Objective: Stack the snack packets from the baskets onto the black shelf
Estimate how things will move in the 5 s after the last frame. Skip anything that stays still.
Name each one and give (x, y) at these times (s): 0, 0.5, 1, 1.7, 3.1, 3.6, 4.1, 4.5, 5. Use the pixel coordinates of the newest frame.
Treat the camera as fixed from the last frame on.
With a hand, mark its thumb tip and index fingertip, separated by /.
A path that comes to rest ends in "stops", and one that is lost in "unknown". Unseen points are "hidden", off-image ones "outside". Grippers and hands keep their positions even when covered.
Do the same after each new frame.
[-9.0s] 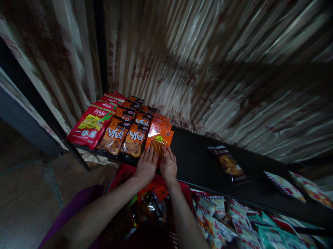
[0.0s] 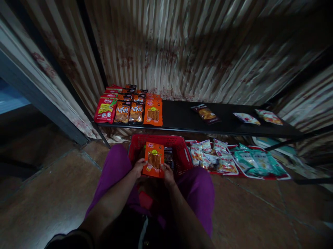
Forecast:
orange snack stick packet: (154, 160) (157, 160) (152, 162) (152, 159) (154, 145) (160, 153) (161, 154) (161, 155) (155, 160)
left hand: (150, 161)/(147, 162) (150, 159)/(149, 158) (145, 155)/(146, 156) (144, 153)/(144, 153) (147, 155)/(147, 150) (149, 161)/(151, 155) (152, 158)/(150, 147) (161, 164)/(158, 151) (155, 158)/(157, 157)
right hand: (161, 165)/(162, 164) (164, 166)/(162, 163) (161, 165)/(160, 162) (161, 160)/(161, 157) (161, 162)/(164, 158) (172, 153)/(174, 151) (172, 154)/(175, 152) (166, 153)/(168, 150) (158, 153)/(159, 150)

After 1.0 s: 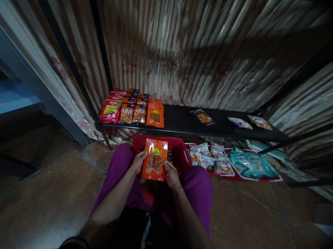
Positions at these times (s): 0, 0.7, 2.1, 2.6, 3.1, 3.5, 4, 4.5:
orange snack stick packet: (155, 160) (155, 157) (157, 143) (164, 151) (165, 152) (165, 152) (159, 157) (159, 158)
left hand: (149, 153)/(149, 154) (148, 152)/(147, 152) (152, 153)/(151, 148) (154, 158)/(155, 153) (156, 156)/(154, 146) (164, 161)/(162, 149) (159, 155)/(161, 155) (152, 153)/(157, 156)
right hand: (164, 162)/(163, 161) (164, 158)/(163, 156) (164, 160)/(167, 157) (174, 151)/(176, 150) (175, 152)/(177, 151) (170, 150)/(171, 149) (162, 150)/(162, 148) (171, 151)/(172, 150)

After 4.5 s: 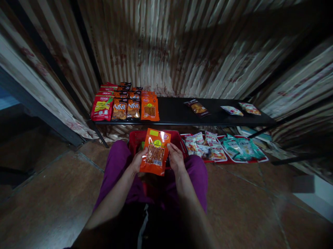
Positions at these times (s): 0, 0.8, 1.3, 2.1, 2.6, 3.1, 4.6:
orange snack stick packet: (156, 152) (156, 154) (153, 148) (154, 143) (155, 143) (156, 144) (161, 146)
left hand: (148, 147)/(154, 150) (152, 143)/(151, 143) (144, 138)/(143, 137) (147, 147)/(149, 139) (150, 153)/(151, 142) (151, 153)/(152, 141) (154, 151)/(152, 144)
right hand: (167, 144)/(168, 143) (167, 145)/(169, 144) (165, 148)/(164, 146) (163, 153)/(164, 149) (164, 152)/(165, 147) (166, 152)/(164, 143) (164, 149)/(163, 147)

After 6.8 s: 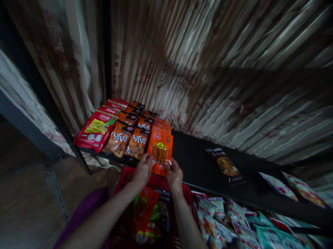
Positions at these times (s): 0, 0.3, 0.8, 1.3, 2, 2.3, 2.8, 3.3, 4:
left hand: (151, 161)/(155, 156) (153, 162)/(155, 157) (152, 162)/(156, 157) (157, 165)/(157, 158) stops
right hand: (166, 162)/(168, 157) (167, 162)/(172, 155) (167, 163)/(167, 155) (165, 165)/(163, 154) (163, 161)/(163, 154) (163, 161)/(163, 154) (163, 160)/(163, 153) (162, 159)/(163, 152) (159, 156)/(160, 149)

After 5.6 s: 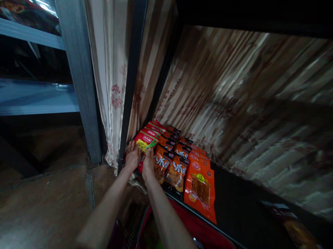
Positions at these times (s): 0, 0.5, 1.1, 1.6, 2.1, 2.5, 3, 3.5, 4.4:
left hand: (139, 150)/(139, 144) (141, 152)/(140, 144) (139, 152)/(141, 144) (142, 151)/(142, 143) (154, 153)/(156, 148) (155, 154)/(157, 149) (158, 155)/(160, 149) stops

